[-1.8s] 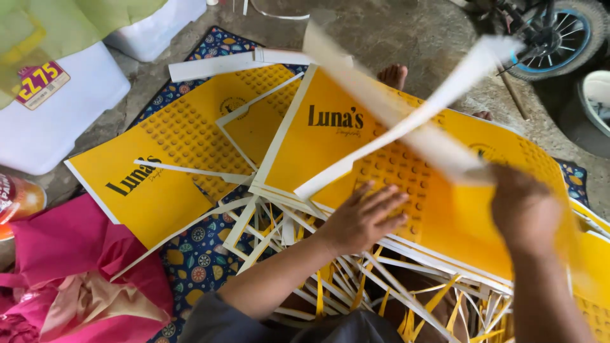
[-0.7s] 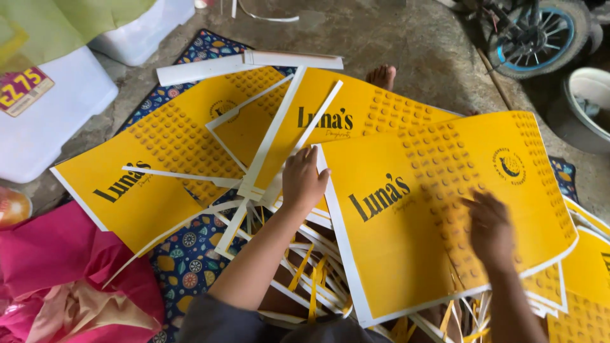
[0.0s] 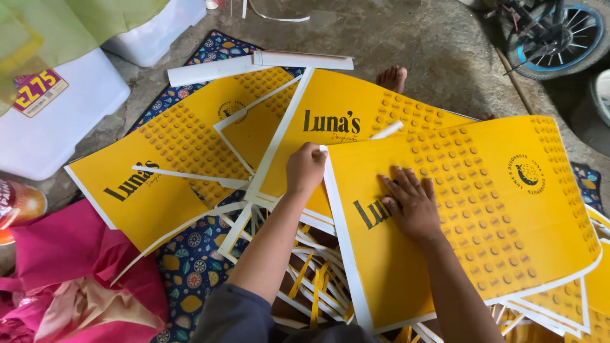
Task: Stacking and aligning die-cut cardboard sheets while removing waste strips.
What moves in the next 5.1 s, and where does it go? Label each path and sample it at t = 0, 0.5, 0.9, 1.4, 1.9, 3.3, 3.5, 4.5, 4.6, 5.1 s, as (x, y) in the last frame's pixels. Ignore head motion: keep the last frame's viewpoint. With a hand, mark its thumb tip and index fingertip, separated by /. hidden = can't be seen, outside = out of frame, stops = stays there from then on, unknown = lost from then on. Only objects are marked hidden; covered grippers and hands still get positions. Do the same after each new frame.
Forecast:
yellow Luna's die-cut sheet: (472, 210) (476, 216) (475, 217) (479, 223) (480, 219) (501, 207) (505, 206) (504, 212) stops
white cardboard waste strip: (343, 233) (338, 220) (342, 219) (337, 222) (341, 219) (350, 241) (353, 245) (352, 248) (352, 248) (346, 252)
left hand: (325, 154)/(320, 152) (314, 156)/(311, 157) (346, 208)/(331, 184) (335, 213)/(322, 185) (348, 242)/(333, 212) (409, 199)/(407, 169) stops
right hand: (381, 199)/(382, 178) (383, 196)/(385, 175) (384, 192)/(386, 173) (385, 189)/(388, 171) (386, 183)/(390, 166) (391, 283)/(375, 283) (385, 258)/(372, 265) (355, 251)/(346, 259) (351, 248)/(344, 256) (354, 259)/(341, 269)

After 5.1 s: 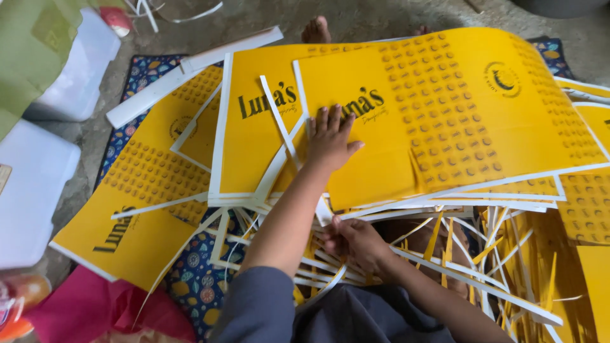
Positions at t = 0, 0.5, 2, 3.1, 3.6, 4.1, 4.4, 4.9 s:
yellow Luna's die-cut sheet: (453, 116) (424, 133) (421, 144) (389, 149) (392, 143) (427, 140) (404, 117) (381, 109)
white cardboard waste strip: (324, 214) (380, 217) (410, 234) (462, 276) (490, 284) (535, 302) (451, 272) (439, 266)
left hand: (361, 140)/(352, 115) (367, 144)/(363, 122) (414, 152)/(405, 121) (500, 172)/(486, 137) (494, 179)/(490, 142) (505, 196)/(519, 162) (460, 161)/(469, 133) (453, 152)/(437, 121)
right hand: (332, 218)/(325, 231) (385, 212)/(377, 226) (415, 227)/(395, 229) (473, 263)/(456, 267) (559, 282)/(537, 277) (557, 302)/(549, 304) (457, 266)/(457, 277) (438, 258)/(434, 272)

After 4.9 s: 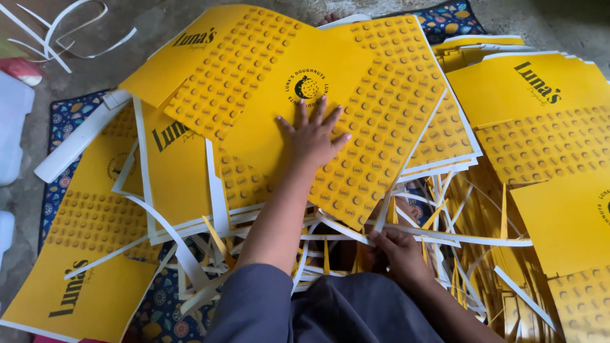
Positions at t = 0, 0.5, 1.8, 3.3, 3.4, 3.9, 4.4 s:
yellow Luna's die-cut sheet: (281, 105) (285, 115) (290, 126) (296, 118) (296, 114) (290, 117) (270, 113)
white cardboard waste strip: (372, 238) (362, 229) (376, 226) (429, 202) (432, 199) (437, 216) (473, 294)
left hand: (351, 131)/(337, 104) (340, 155)/(338, 126) (332, 169)/(334, 143) (328, 171)/(334, 145) (329, 171)/(333, 146) (330, 164)/(332, 139) (357, 145)/(346, 119)
right hand: (371, 231)/(370, 245) (376, 218)/(366, 226) (366, 220)/(365, 234) (432, 200)/(427, 209) (435, 189)/(429, 199) (448, 202)/(442, 212) (451, 192)/(439, 181)

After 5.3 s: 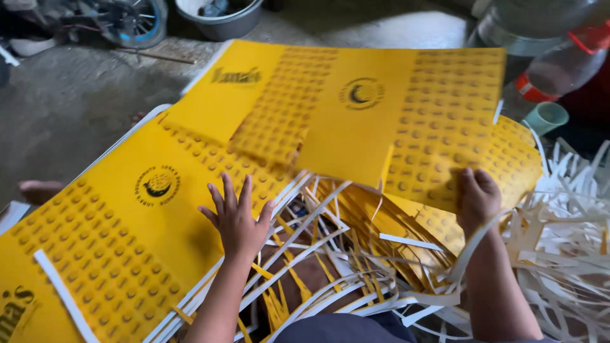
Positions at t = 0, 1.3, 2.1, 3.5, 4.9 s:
yellow Luna's die-cut sheet: (334, 114) (87, 290) stops
yellow Luna's die-cut sheet: (129, 224) (129, 224) (106, 258) (102, 235) (92, 252)
left hand: (270, 203)/(248, 179) (311, 275)/(305, 253) (146, 342)/(95, 331) outside outside
right hand: (462, 168)/(462, 179) (375, 190)/(387, 165) (213, 283)/(183, 265) (237, 193)/(232, 197) (185, 306)/(163, 306)

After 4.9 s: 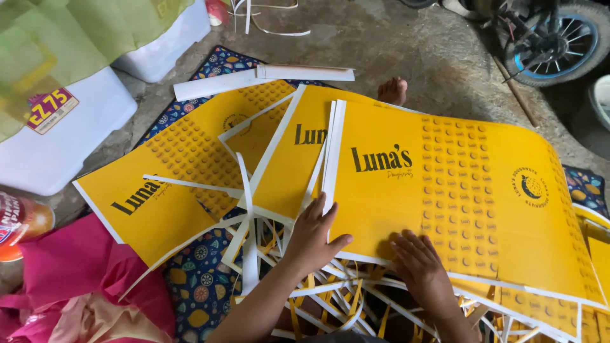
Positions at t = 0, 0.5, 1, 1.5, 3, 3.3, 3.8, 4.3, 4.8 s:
yellow Luna's die-cut sheet: (481, 200) (485, 194) (485, 192) (491, 191) (472, 196) (477, 197) (482, 201) (485, 206) (485, 205)
yellow Luna's die-cut sheet: (505, 303) (504, 295) (496, 294) (386, 114) stops
white cardboard waste strip: hidden hidden hidden (361, 183) (338, 203) (335, 203) (337, 200) (339, 202) (342, 198)
left hand: (351, 236)/(336, 203) (337, 216)/(328, 190) (329, 211)/(320, 188) (327, 143)/(332, 143) (329, 127)/(332, 131) (322, 124)/(326, 130) (346, 168)/(332, 162) (339, 184)/(340, 168) (346, 192)/(338, 171)
right hand: (396, 263)/(392, 245) (403, 263)/(401, 249) (412, 255)/(405, 238) (452, 280)/(435, 263) (365, 182)/(372, 157) (365, 179)/(373, 156) (367, 181)/(376, 158) stops

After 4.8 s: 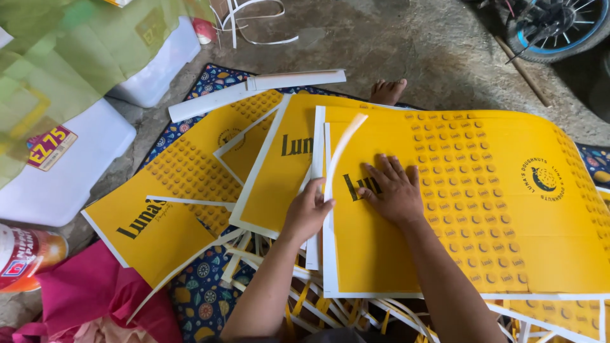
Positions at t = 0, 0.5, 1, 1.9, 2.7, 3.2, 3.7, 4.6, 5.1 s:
yellow Luna's die-cut sheet: (481, 205) (484, 204) (483, 206) (502, 191) (505, 194) (503, 193) (501, 210) (501, 213) (485, 190)
yellow Luna's die-cut sheet: (381, 114) (381, 114) (381, 114) (381, 114) (381, 114) (381, 114) (381, 114) (381, 114) (545, 275)
white cardboard waste strip: (329, 210) (329, 222) (331, 216) (331, 188) (332, 199) (329, 205) (338, 228) (410, 291) (361, 284)
left hand: (332, 203)/(323, 182) (326, 242)/(319, 207) (331, 237)/(321, 201) (331, 193)/(321, 173) (331, 234)/(321, 208) (331, 234)/(319, 209) (339, 260)/(331, 218) (397, 227)/(397, 198) (406, 221)/(399, 194)
right hand: (358, 189)/(367, 164) (359, 189)/(366, 165) (361, 188)/(368, 165) (354, 184)/(357, 165) (354, 185)/(357, 165) (355, 184)/(358, 165) (399, 296)/(386, 296) (430, 292)/(420, 300) (354, 283)/(353, 297)

